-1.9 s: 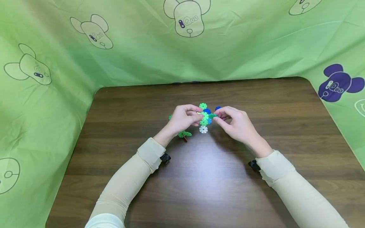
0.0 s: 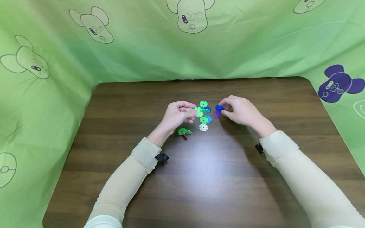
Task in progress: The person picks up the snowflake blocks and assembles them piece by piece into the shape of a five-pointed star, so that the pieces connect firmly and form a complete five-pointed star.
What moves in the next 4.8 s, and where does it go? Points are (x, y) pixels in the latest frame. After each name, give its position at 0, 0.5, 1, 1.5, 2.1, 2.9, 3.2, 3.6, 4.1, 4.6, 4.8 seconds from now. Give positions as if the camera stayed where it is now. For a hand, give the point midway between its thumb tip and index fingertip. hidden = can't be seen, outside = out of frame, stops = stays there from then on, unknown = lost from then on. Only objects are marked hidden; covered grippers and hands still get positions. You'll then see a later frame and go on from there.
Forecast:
light green snowflake block: (198, 111) (198, 112) (199, 111) (198, 109) (201, 110) (202, 110) (202, 109) (198, 108) (189, 115) (185, 118) hidden
dark green snowflake block: (206, 111) (205, 112) (205, 110) (204, 108) (209, 108) (210, 108) (209, 108) (205, 107) (193, 118) (190, 120) (188, 118)
dark blue snowflake block: (220, 108) (220, 108) (221, 110) (220, 110) (210, 113) (207, 112) (207, 111) (204, 111) (192, 121) (188, 123) (185, 123)
left hand: (206, 110) (206, 111) (206, 108) (206, 108) (209, 107) (210, 107) (211, 107) (206, 106) (198, 113) stops
right hand: (230, 109) (229, 108) (232, 109) (231, 111) (223, 116) (220, 116) (219, 115) (226, 110) (228, 114) stops

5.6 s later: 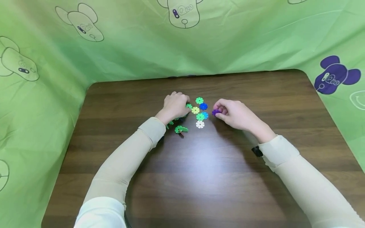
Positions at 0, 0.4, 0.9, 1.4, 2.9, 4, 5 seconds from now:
purple snowflake block: (216, 113) (217, 111) (219, 108) (218, 107) (208, 115) (195, 107) (196, 107)
light green snowflake block: (189, 106) (189, 106) (189, 101) (199, 104) (203, 116) (189, 110) (191, 111)
white snowflake block: (200, 124) (200, 124) (200, 124) (200, 124) (200, 124) (199, 124) (205, 116)
left hand: (200, 106) (199, 108) (201, 99) (209, 101) (213, 113) (198, 106) (201, 107)
right hand: (225, 113) (226, 112) (228, 109) (227, 108) (219, 116) (209, 125) (216, 116)

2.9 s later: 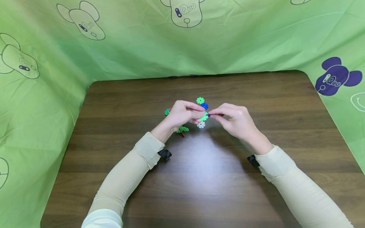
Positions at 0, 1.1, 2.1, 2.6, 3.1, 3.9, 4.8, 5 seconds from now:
purple snowflake block: (209, 115) (197, 107) (198, 107) (205, 106) (207, 107) (207, 107) (197, 105) (197, 105)
light green snowflake block: (204, 116) (190, 110) (192, 111) (199, 111) (202, 112) (203, 111) (192, 109) (192, 109)
white snowflake block: (201, 124) (200, 124) (207, 116) (206, 111) (206, 111) (206, 112) (197, 109) (197, 109)
left hand: (215, 113) (199, 106) (202, 107) (209, 107) (211, 107) (212, 109) (201, 106) (201, 106)
right hand: (220, 116) (210, 125) (217, 116) (219, 114) (218, 113) (218, 114) (212, 117) (214, 118)

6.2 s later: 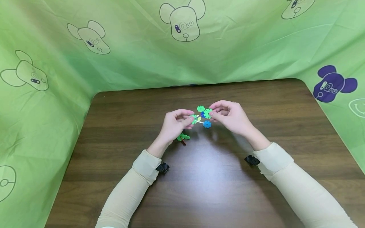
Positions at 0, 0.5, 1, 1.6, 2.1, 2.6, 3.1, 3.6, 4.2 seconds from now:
light green snowflake block: hidden hidden hidden hidden hidden (178, 125) (189, 116) (197, 111) (209, 104)
dark green snowflake block: hidden hidden hidden hidden (180, 123) (184, 122) (195, 114) (210, 110) (215, 106)
purple snowflake block: (200, 116) (201, 116) (200, 119) (186, 122) hidden hidden hidden hidden hidden
light green snowflake block: (194, 119) (196, 120) (194, 123) (181, 126) (164, 133) (161, 132) (172, 128) (187, 126) (195, 126)
white snowflake block: (200, 122) (202, 123) (200, 125) (187, 127) (169, 134) (167, 134) (179, 130) (193, 128) (201, 129)
light green snowflake block: (208, 113) (206, 113) (204, 114) (192, 118) (173, 125) (171, 125) (183, 120) (198, 119) (207, 120)
left hand: (204, 116) (206, 117) (204, 118) (191, 122) (173, 129) (170, 129) (182, 125) (198, 122) (205, 122)
right hand: (219, 112) (219, 112) (216, 114) (205, 112) (192, 119) (190, 124) (201, 116) (212, 111) (221, 105)

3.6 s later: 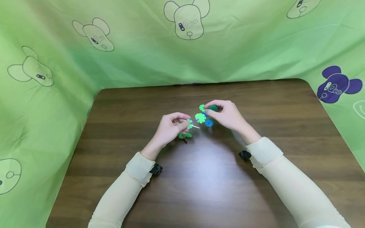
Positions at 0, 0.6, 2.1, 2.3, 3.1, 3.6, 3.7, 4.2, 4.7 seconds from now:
light green snowflake block: (200, 110) (212, 103) (209, 105) (209, 105) (211, 107) (211, 108) (211, 108) (205, 111) (196, 110)
light green snowflake block: (189, 124) (197, 124) (195, 128) (195, 128) hidden hidden hidden (190, 133) hidden
white snowflake block: (196, 127) (203, 127) (202, 128) (202, 128) (198, 129) (199, 130) (199, 130) (196, 134) (190, 133)
light green snowflake block: (200, 118) (209, 119) (206, 119) (207, 120) (205, 121) (205, 121) (205, 122) (200, 124) (195, 123)
left hand: (200, 121) (207, 121) (212, 117) (213, 117) (213, 119) (213, 119) (213, 119) (212, 114) (210, 114)
right hand: (214, 109) (224, 104) (219, 110) (219, 110) (219, 106) (219, 109) (219, 109) (213, 111) (219, 121)

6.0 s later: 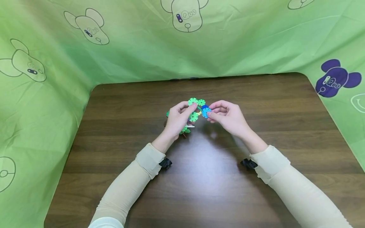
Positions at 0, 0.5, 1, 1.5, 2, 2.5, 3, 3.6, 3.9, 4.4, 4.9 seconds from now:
light green snowflake block: (193, 103) (193, 104) (194, 105) (183, 105) (162, 116) (160, 121) (163, 119) (168, 115) (177, 110) (190, 103) (192, 106)
purple snowflake block: hidden hidden hidden (180, 125) (159, 135) (156, 139) (159, 137) (163, 134) (173, 128) (190, 123) (194, 125)
light green snowflake block: (185, 128) (187, 129) (188, 131) (177, 131) (155, 141) (152, 144) (154, 143) (159, 140) (169, 134) (187, 129) (192, 132)
white snowflake block: (190, 126) (194, 128) (195, 130) (184, 130) (162, 140) (158, 143) (162, 142) (166, 139) (176, 133) (194, 127) (199, 129)
light green snowflake block: (193, 117) (195, 118) (196, 120) (185, 120) (164, 130) (161, 134) (163, 132) (168, 129) (177, 123) (194, 117) (198, 118)
light blue snowflake block: (206, 113) (205, 112) (205, 114) (194, 113) (172, 124) (170, 129) (172, 127) (177, 124) (187, 118) (203, 110) (206, 110)
green and brown snowflake block assembly: (184, 132) (184, 132) (184, 132) (184, 132) (184, 132) (180, 130) (182, 131) (189, 125) (197, 112) (217, 102) (218, 103)
left hand: (206, 105) (207, 107) (207, 109) (196, 109) (175, 119) (173, 123) (177, 122) (181, 118) (191, 112) (205, 106) (209, 108)
right hand: (218, 112) (217, 112) (216, 112) (211, 109) (193, 126) (191, 132) (191, 132) (197, 127) (207, 113) (223, 104) (223, 104)

